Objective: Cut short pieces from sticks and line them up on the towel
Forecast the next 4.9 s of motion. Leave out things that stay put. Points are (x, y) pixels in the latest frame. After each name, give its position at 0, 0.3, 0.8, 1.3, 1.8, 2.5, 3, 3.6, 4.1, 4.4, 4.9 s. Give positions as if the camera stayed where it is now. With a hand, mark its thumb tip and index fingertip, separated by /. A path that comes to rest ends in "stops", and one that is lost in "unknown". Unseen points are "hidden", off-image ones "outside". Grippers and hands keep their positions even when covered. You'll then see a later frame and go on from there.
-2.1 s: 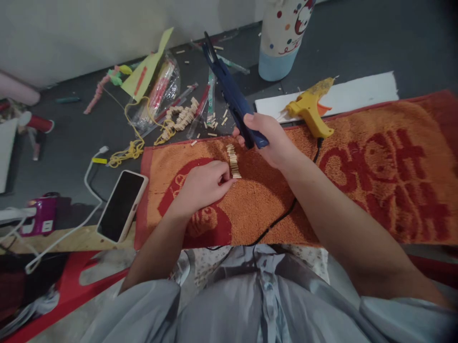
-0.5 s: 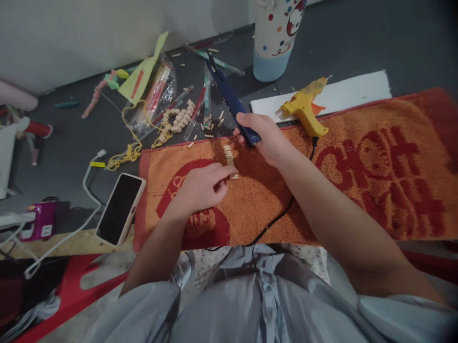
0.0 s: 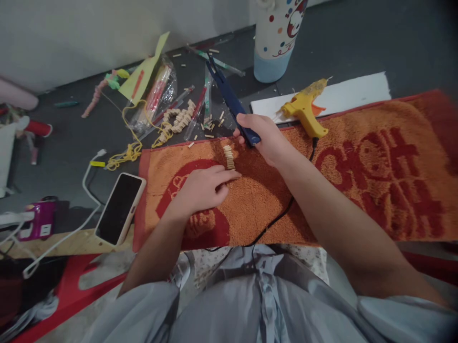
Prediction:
blue cutting pliers: (231, 99) (231, 100) (230, 100) (229, 99) (229, 100) (229, 100) (228, 102) (215, 119) (215, 139) (208, 141) (207, 140)
short wooden stick piece: (234, 178) (234, 178) (234, 178) (234, 178) (234, 178) (234, 179) (234, 181) (189, 145) (180, 133) (175, 126) (180, 134)
left hand: (223, 184)/(239, 176) (221, 184)/(236, 173) (226, 185)/(213, 191) (228, 185)/(214, 193) (229, 184)/(226, 184) (232, 183)/(230, 180) (233, 184)/(230, 182) (192, 143)/(195, 150) unknown
right hand: (235, 114)/(241, 130) (235, 114)/(242, 131) (235, 113)/(243, 132) (234, 114)/(241, 131) (234, 114)/(242, 131) (234, 115)/(241, 132) (234, 116)/(241, 133) (224, 142)/(223, 140) (227, 168)/(226, 144) (227, 176)/(223, 144) (227, 175)/(223, 142)

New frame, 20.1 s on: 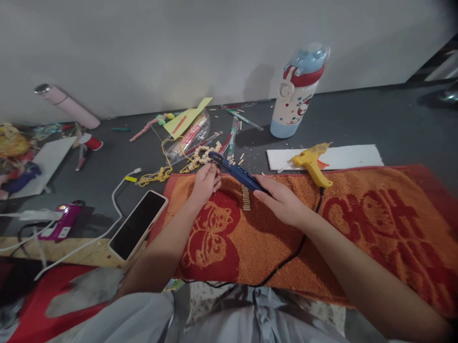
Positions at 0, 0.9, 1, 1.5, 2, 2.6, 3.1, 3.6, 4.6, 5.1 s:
right hand: (255, 191)/(246, 180) (251, 201)/(245, 181) (251, 201)/(245, 180) (253, 196)/(246, 182) (254, 194)/(246, 180) (251, 199)/(247, 179) (252, 203)/(246, 180) (252, 200)/(246, 179) (255, 193)/(247, 180) (252, 197)/(246, 179)

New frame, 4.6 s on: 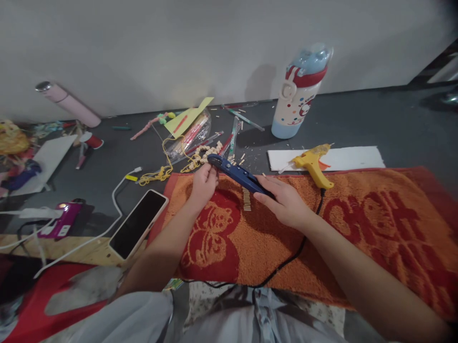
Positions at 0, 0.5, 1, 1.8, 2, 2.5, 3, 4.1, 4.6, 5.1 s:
right hand: (256, 193)/(248, 180) (253, 197)/(247, 180) (256, 192)/(248, 179) (255, 195)/(246, 179) (252, 200)/(246, 180) (251, 201)/(248, 179) (254, 196)/(246, 178) (250, 201)/(248, 179) (253, 196)/(247, 179) (254, 195)/(247, 178)

